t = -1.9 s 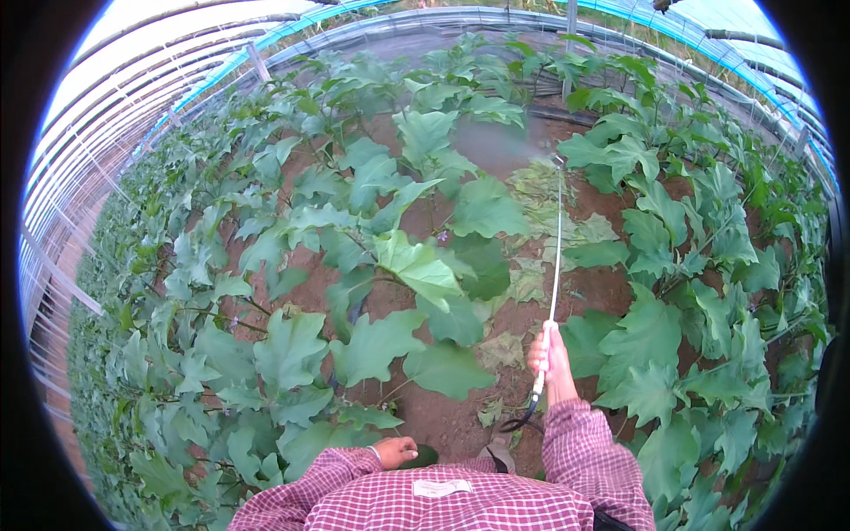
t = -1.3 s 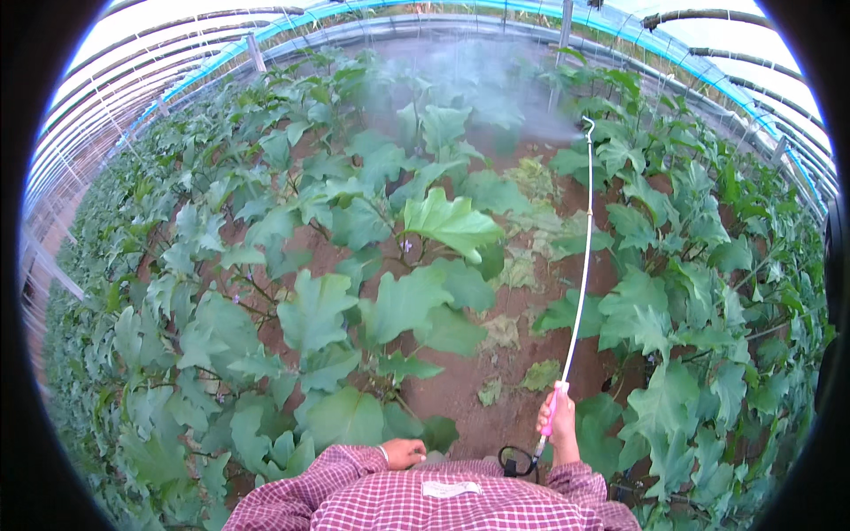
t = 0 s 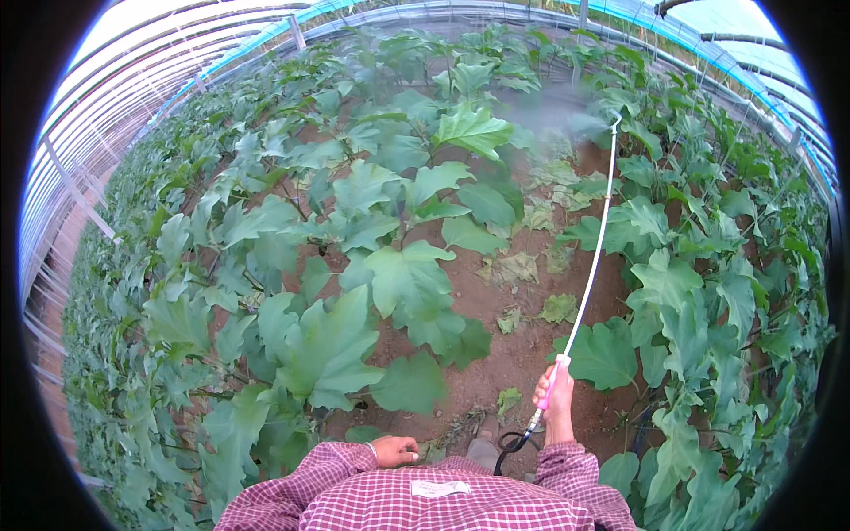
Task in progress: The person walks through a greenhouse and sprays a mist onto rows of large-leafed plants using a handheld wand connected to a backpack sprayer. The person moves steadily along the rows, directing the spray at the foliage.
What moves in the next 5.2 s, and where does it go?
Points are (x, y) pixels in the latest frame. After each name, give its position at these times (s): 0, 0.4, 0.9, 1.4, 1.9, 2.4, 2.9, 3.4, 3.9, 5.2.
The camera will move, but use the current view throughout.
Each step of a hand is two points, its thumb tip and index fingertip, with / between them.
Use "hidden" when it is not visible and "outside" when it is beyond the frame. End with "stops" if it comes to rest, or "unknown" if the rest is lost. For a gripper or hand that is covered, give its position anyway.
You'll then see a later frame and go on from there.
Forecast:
spray wand with pink handle: (595, 263) (594, 318) (471, 478) (516, 511) outside outside outside outside hidden hidden
left hand: (416, 458)/(415, 450) (377, 493)/(382, 484) (368, 530)/(373, 522) outside outside outside outside outside unknown
right hand: (568, 361)/(551, 374) (529, 447)/(512, 454) (472, 512)/(457, 521) outside outside outside outside outside unknown

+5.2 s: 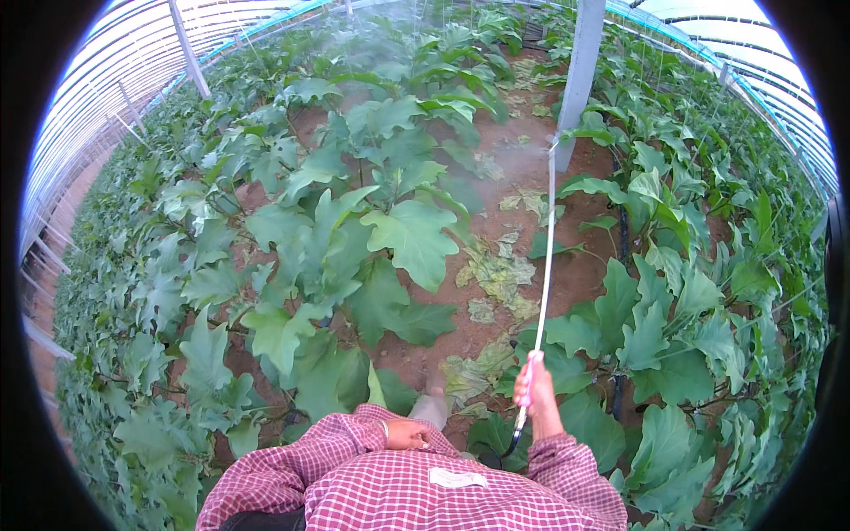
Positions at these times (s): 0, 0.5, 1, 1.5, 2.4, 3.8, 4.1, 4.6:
spray wand with pink handle: (547, 276) (608, 252) (512, 402) (436, 522) outside outside hidden hidden
left hand: (427, 448)/(428, 441) (398, 486)/(399, 475) (348, 527)/(353, 518) outside outside outside unknown
right hand: (542, 352)/(527, 372) (568, 348)/(552, 362) (472, 503)/(456, 508) outside outside outside unknown

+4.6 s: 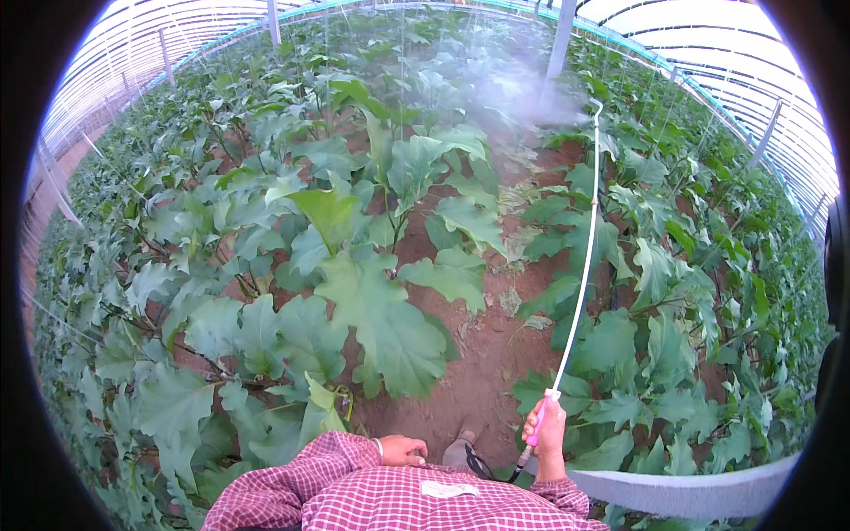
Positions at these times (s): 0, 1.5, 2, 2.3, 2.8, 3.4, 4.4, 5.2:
spray wand with pink handle: (587, 265) (583, 500) outside outside outside hidden hidden hidden
left hand: (421, 463)/(425, 454) outside outside outside outside unknown
right hand: (554, 396)/(539, 409) outside outside outside outside unknown

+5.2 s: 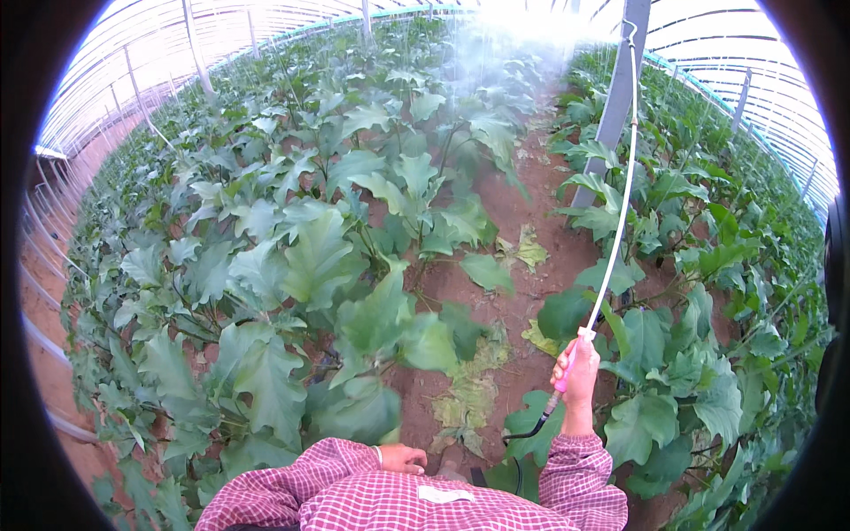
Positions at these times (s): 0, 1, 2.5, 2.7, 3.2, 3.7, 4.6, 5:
spray wand with pink handle: (623, 219) (480, 448) outside outside hidden hidden hidden hidden
left hand: (423, 472)/(424, 465) outside/(366, 529) outside outside outside unknown
right hand: (588, 337)/(571, 350) (479, 496)/(464, 508) outside outside unknown

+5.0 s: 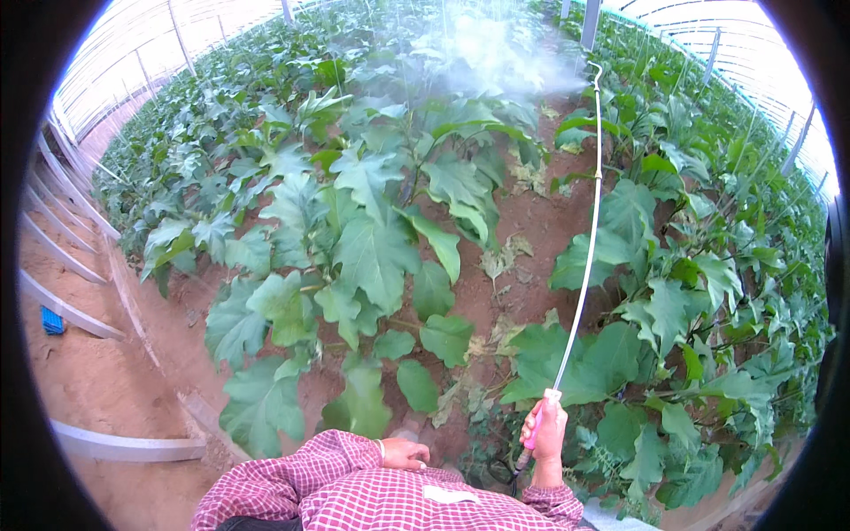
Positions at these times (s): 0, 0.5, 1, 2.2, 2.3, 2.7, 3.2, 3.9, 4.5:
spray wand with pink handle: (590, 252) (501, 413) (505, 455) outside outside outside outside (237, 501) (155, 455)
left hand: (423, 468)/(428, 459) (398, 507)/(402, 497) outside/(356, 530) outside outside outside outside outside (195, 515)/(192, 512)
right hand: (552, 397)/(537, 411) (498, 470)/(484, 483) outside outside outside outside outside outside outside

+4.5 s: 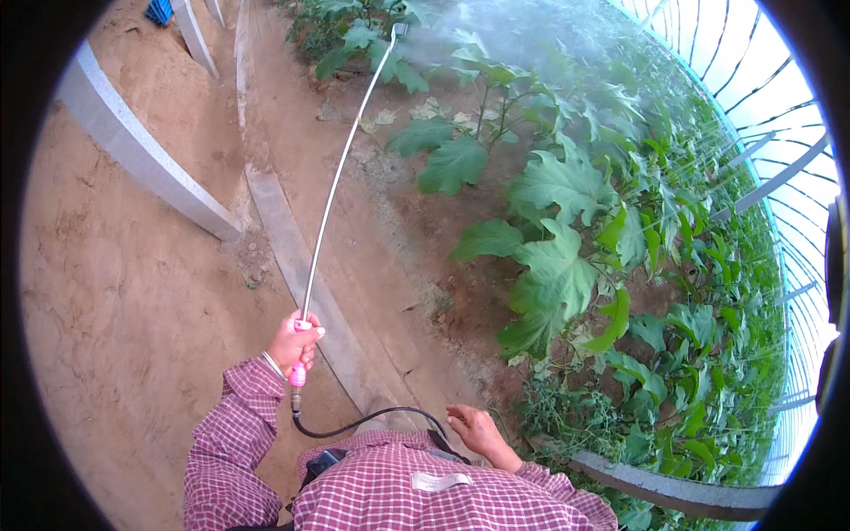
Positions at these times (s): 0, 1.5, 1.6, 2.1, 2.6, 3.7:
spray wand with pink handle: (327, 212) (390, 65) (388, 70) (415, 40) outside (518, 16)
left hand: (322, 334)/(315, 326) (330, 111)/(327, 109) (330, 109)/(328, 106) (363, 54)/(363, 53) (437, 5)/(436, 4) (484, 19)/(483, 19)
right hand: (451, 420)/(450, 410) (422, 226)/(425, 231) (420, 214)/(424, 220) (406, 137)/(409, 146) (419, 75)/(421, 82) (473, 85)/(472, 92)

